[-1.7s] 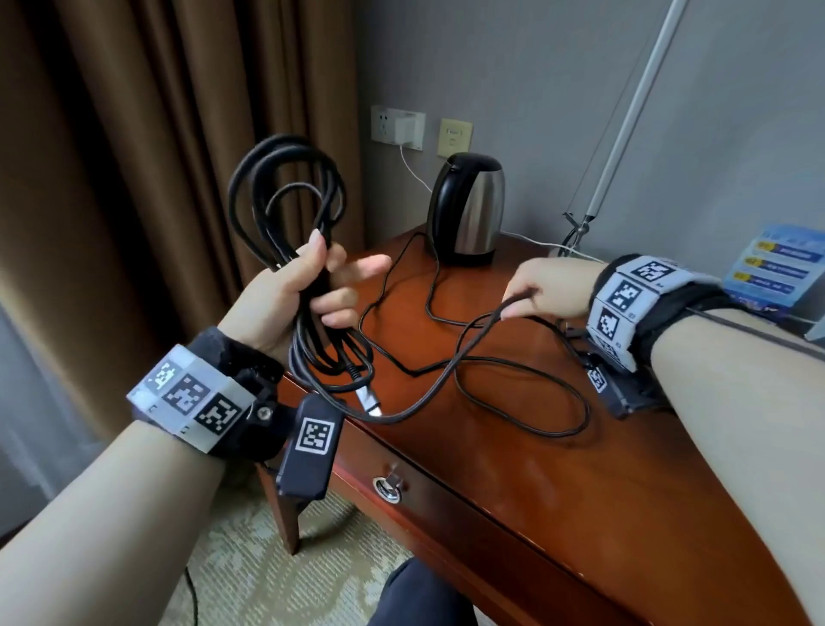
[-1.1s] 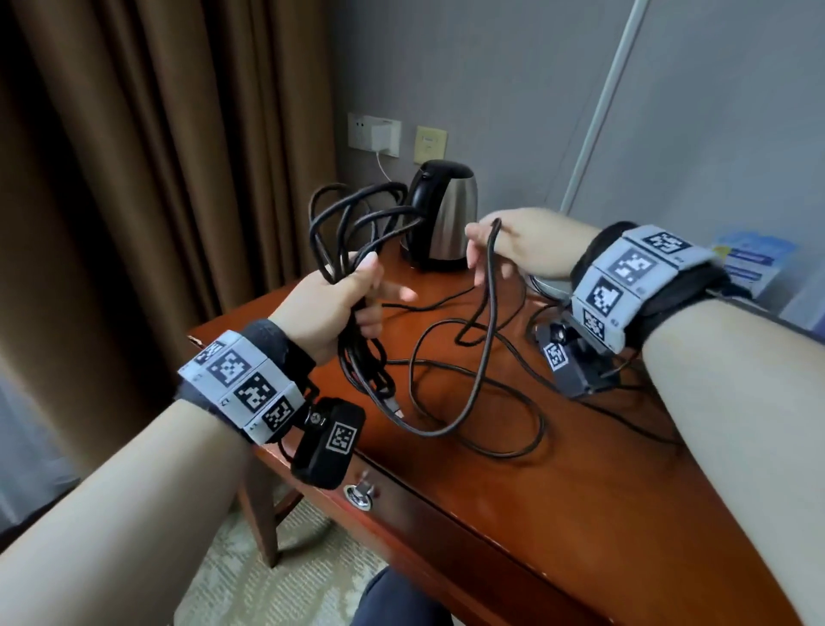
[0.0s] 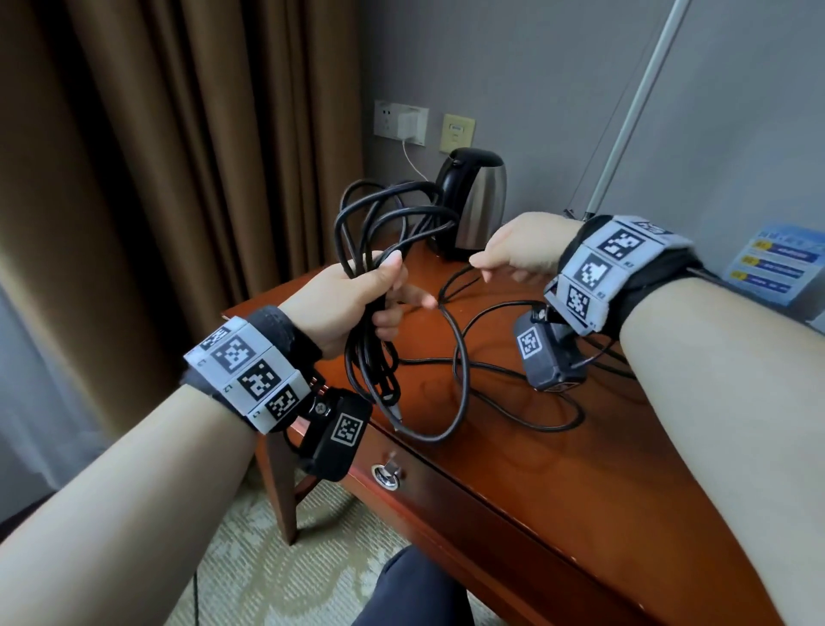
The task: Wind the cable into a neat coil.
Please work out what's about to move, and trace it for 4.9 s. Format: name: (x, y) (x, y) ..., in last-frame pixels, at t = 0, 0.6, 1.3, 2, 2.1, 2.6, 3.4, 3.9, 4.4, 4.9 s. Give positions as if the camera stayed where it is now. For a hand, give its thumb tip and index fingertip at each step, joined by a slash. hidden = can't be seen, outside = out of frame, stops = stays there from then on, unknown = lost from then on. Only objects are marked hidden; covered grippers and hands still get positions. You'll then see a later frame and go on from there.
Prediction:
black cable: (369, 290) (398, 290) (408, 305) (372, 257) (368, 260) (391, 276) (355, 239) (301, 273) (354, 264) (377, 261)
left hand: (402, 253)/(392, 290) (454, 308)/(437, 294) (427, 323)/(450, 311) (377, 249)/(360, 268) (370, 248)/(354, 260) (417, 221)/(393, 280) (375, 188)/(365, 224) (301, 235)/(324, 262) (359, 206)/(373, 223) (404, 207)/(413, 229)
right hand: (470, 257)/(486, 283) (474, 237)/(470, 254) (472, 247)/(490, 260) (491, 166)/(478, 210) (528, 161)/(508, 183) (461, 220)/(462, 249) (468, 258)/(449, 279) (481, 310)/(477, 329) (508, 388)/(493, 376) (510, 396)/(496, 387)

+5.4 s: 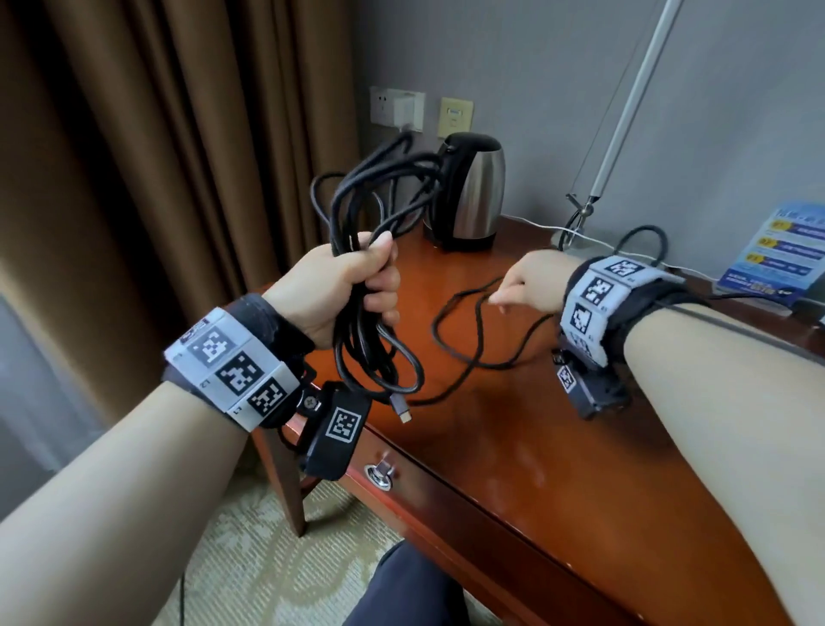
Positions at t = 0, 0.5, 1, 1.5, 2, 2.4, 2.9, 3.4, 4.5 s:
black cable: (356, 281) (386, 290) (403, 286) (401, 268) (414, 292) (407, 293) (424, 296) (423, 287) (339, 258)
left hand: (394, 235)/(391, 257) (432, 284)/(423, 295) (440, 279)/(424, 290) (432, 230)/(414, 291) (429, 228)/(420, 290) (401, 219)/(409, 277) (424, 217)/(438, 289) (428, 214)/(447, 265) (347, 207)/(365, 228)
right hand: (483, 296)/(500, 315) (481, 214)/(488, 238) (480, 188)/(480, 217) (483, 185)/(475, 224) (483, 234)/(454, 220) (485, 238)/(461, 234) (468, 214)/(450, 215) (451, 261)/(429, 252) (434, 337)/(453, 361)

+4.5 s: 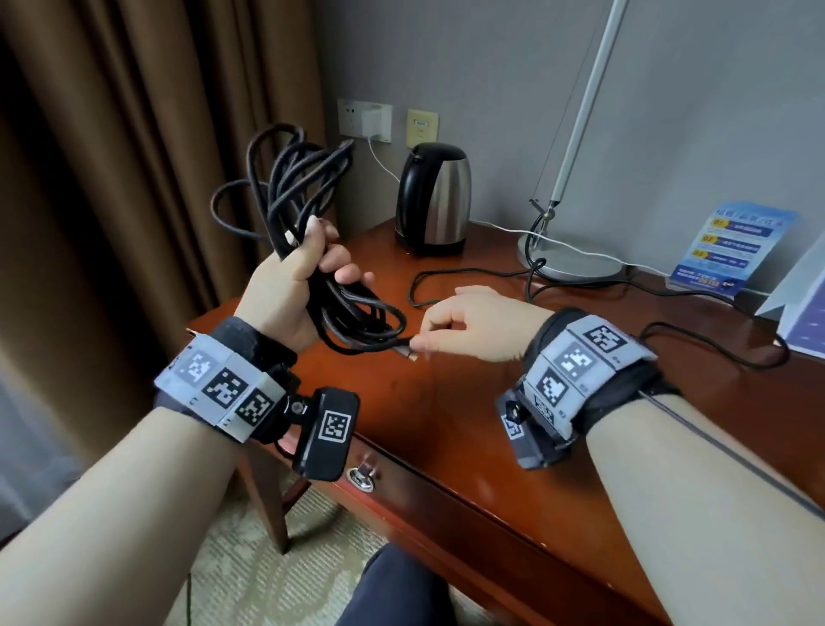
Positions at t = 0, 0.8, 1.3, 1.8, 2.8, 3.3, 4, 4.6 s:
black cable: (313, 265) (327, 314) (326, 311) (351, 313) (359, 313) (323, 295) (288, 272) (301, 225)
left hand: (318, 215)/(337, 236) (360, 296)/(358, 321) (364, 318)/(354, 325) (363, 317)/(363, 332) (352, 235)/(362, 301) (348, 293)/(345, 298) (298, 243)/(302, 260) (317, 181)/(319, 191)
right hand: (408, 338)/(428, 360) (410, 267)/(412, 284) (419, 271)/(443, 285) (415, 190)/(416, 224) (405, 278)/(413, 293) (412, 314)/(402, 324) (419, 316)/(424, 345) (464, 325)/(503, 369)

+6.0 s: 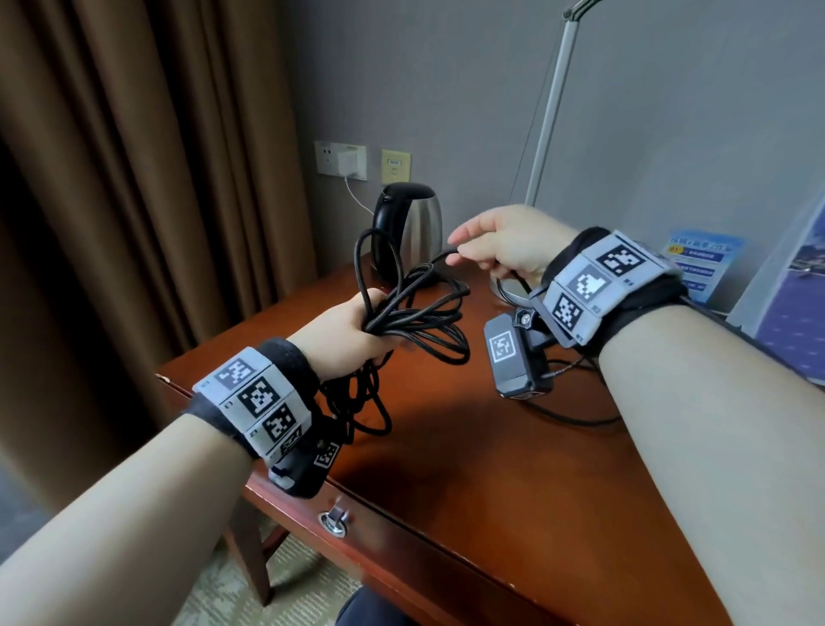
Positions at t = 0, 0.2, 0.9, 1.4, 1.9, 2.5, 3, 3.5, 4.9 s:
black cable: (376, 325) (379, 323) (366, 310) (391, 295) (361, 300) (375, 320) (387, 314) (334, 285) (302, 323)
left hand: (405, 330)/(400, 323) (403, 324)/(405, 311) (407, 306)/(394, 315) (434, 269)/(416, 298) (384, 243)/(372, 293) (407, 270)/(389, 325) (412, 259)/(412, 312) (354, 267)/(334, 281) (316, 291)/(325, 321)
right hand: (463, 250)/(451, 247) (468, 242)/(468, 268) (522, 263)/(524, 294) (505, 219)/(484, 242) (506, 269)/(492, 300) (473, 241)/(460, 266) (426, 297)/(423, 314) (445, 298)/(439, 323) (432, 371)/(441, 391)

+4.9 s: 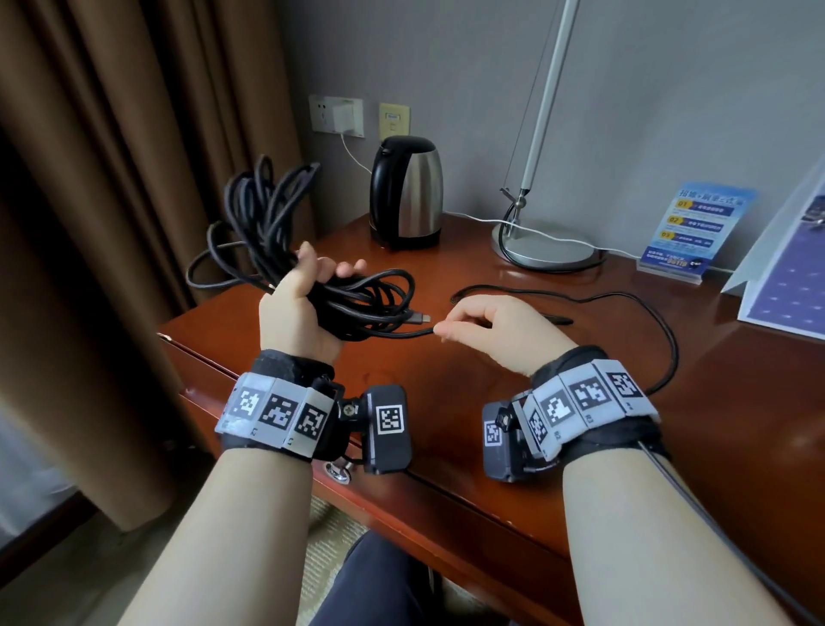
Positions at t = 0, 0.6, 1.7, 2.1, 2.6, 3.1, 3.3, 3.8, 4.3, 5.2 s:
black cable: (299, 274) (324, 232) (398, 267) (404, 271) (398, 263) (399, 262) (410, 273) (400, 273) (399, 261) (384, 240)
left hand: (313, 242)/(323, 271) (341, 184)/(340, 213) (435, 271)/(423, 285) (438, 289)/(443, 259) (426, 286)/(422, 264) (437, 271)/(424, 264) (445, 287)/(435, 280) (439, 264)/(416, 276) (429, 229)/(412, 254) (382, 201)/(375, 219)
right hand: (432, 322)/(442, 343) (502, 345)/(507, 364) (495, 199)/(498, 218) (500, 194)/(497, 207) (502, 199)/(517, 228) (544, 255)/(538, 284) (560, 205)/(544, 234) (515, 186)/(505, 215) (459, 245)/(448, 262) (471, 238)/(502, 274)

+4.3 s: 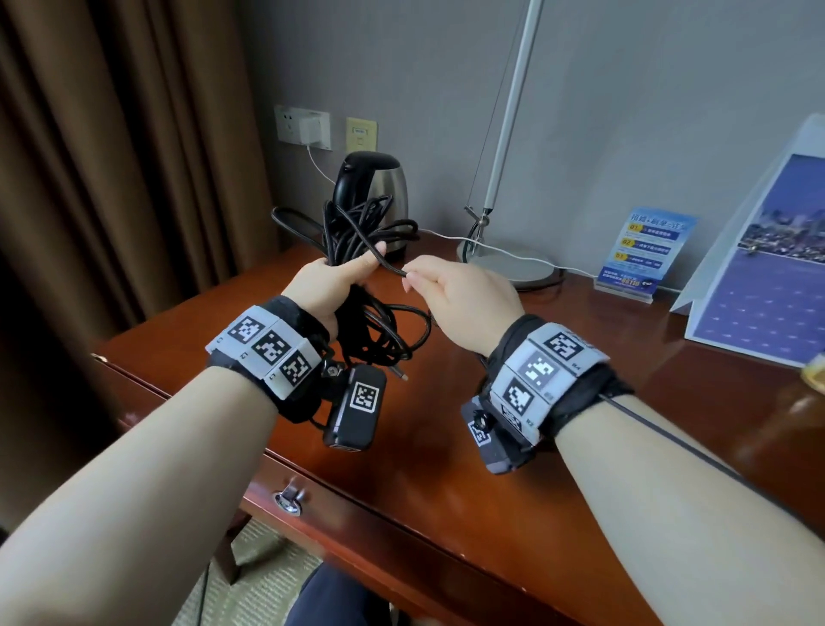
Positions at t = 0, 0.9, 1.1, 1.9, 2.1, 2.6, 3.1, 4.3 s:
black cable: (355, 281) (339, 260) (340, 255) (349, 252) (332, 243) (307, 236) (290, 230) (342, 256)
left hand: (386, 249)/(368, 274) (338, 220)/(331, 237) (345, 212)/(339, 234) (379, 263)/(363, 239) (358, 231)/(345, 230) (334, 210)/(324, 212) (299, 192)/(308, 214) (381, 237)/(379, 249)
right hand: (415, 267)/(405, 283) (427, 260)/(458, 297) (425, 252)/(431, 295) (397, 294)/(436, 317) (405, 296)/(420, 320) (422, 292)/(453, 321) (450, 305)/(474, 344) (424, 279)/(467, 301)

